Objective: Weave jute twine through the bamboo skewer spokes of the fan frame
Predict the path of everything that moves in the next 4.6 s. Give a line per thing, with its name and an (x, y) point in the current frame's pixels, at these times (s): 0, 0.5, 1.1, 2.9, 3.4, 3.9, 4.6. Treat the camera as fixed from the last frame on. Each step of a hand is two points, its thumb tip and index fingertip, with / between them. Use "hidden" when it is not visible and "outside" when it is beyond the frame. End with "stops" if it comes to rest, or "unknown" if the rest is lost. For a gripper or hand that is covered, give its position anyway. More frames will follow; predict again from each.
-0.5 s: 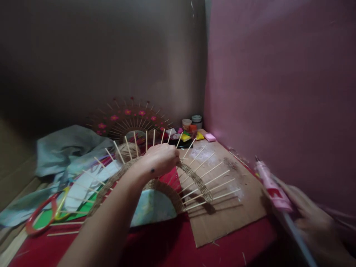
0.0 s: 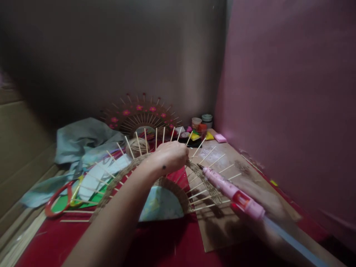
pink hot glue gun: (236, 197) (220, 188) (218, 185) hidden hidden (251, 178) (251, 178)
right hand: (238, 205)/(224, 191) (223, 199)/(216, 193) (221, 193)/(215, 190) unknown

